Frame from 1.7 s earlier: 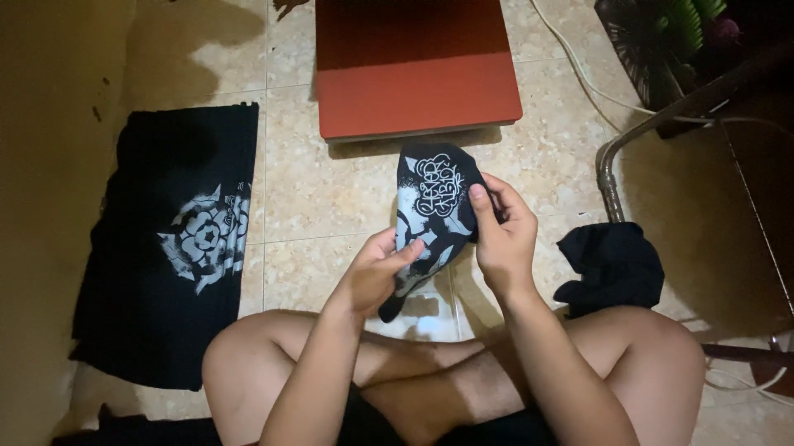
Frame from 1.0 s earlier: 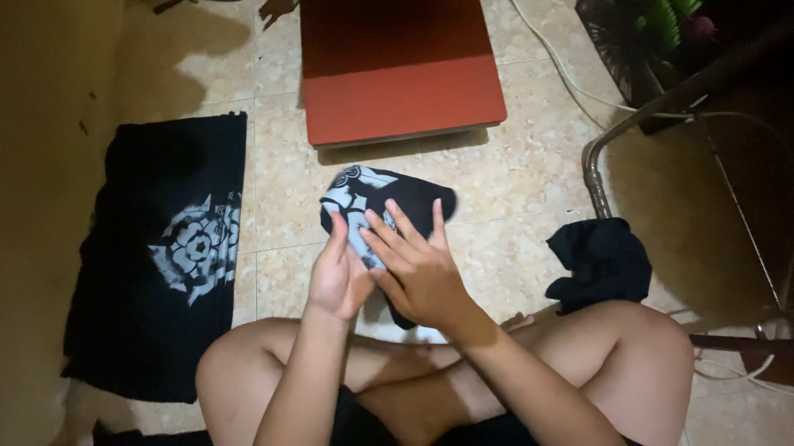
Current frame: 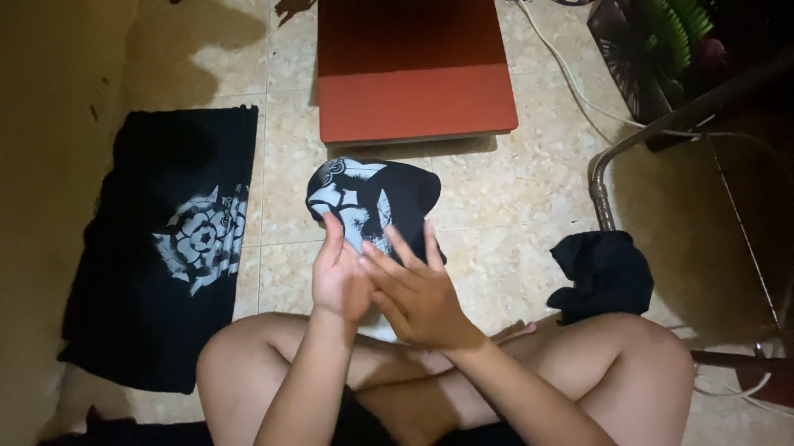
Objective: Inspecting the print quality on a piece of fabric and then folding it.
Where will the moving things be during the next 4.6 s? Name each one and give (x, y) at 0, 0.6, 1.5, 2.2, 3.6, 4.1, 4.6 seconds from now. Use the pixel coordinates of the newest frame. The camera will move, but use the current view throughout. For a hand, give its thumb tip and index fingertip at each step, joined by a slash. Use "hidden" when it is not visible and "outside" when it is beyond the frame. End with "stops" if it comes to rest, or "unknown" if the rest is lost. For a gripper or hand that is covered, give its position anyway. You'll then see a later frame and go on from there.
black fabric piece with white print: (376, 216) (398, 223) (372, 219) (350, 215) (341, 210) (345, 203) (354, 215)
left hand: (321, 209)/(373, 190) (360, 222)/(409, 202) (399, 229)/(359, 189) (376, 229)/(333, 197) (367, 232)/(321, 194) (350, 215)/(329, 183) (347, 218)/(355, 206)
right hand: (372, 295)/(357, 262) (415, 245)/(410, 211) (394, 258)/(393, 251) (385, 268)/(380, 255) (377, 271)/(368, 258) (378, 274)/(362, 254) (387, 263)/(370, 237)

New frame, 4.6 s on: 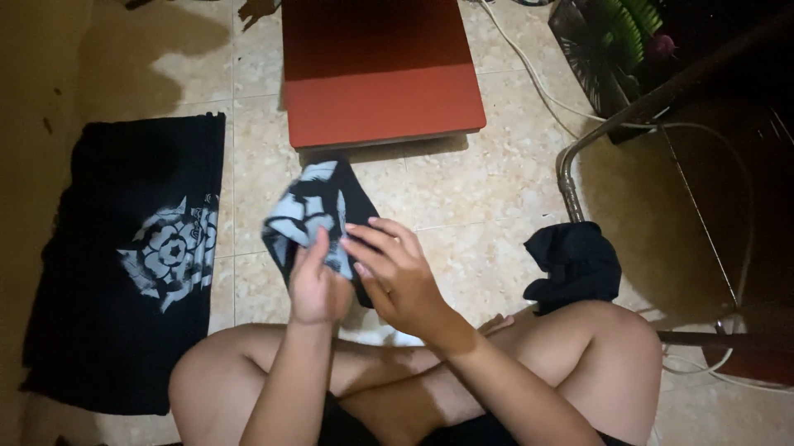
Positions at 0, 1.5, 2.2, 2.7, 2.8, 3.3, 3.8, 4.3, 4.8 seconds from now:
black fabric piece with white print: (323, 219) (335, 218) (354, 217) (355, 218) (354, 218) (335, 219) (339, 216) (351, 219) (336, 222)
left hand: (317, 222)/(325, 211) (272, 211)/(325, 186) (314, 221)/(360, 203) (306, 212)/(358, 186) (303, 210)/(360, 186) (289, 218)/(340, 189) (290, 210)/(343, 190) (296, 231)/(351, 215) (279, 213)/(332, 198)
right hand: (359, 265)/(340, 241) (351, 272)/(344, 266) (351, 263)/(347, 241) (361, 260)/(361, 262) (360, 261)/(362, 256) (355, 286)/(340, 273) (348, 316)/(331, 263) (335, 305)/(328, 262) (342, 328)/(327, 294)

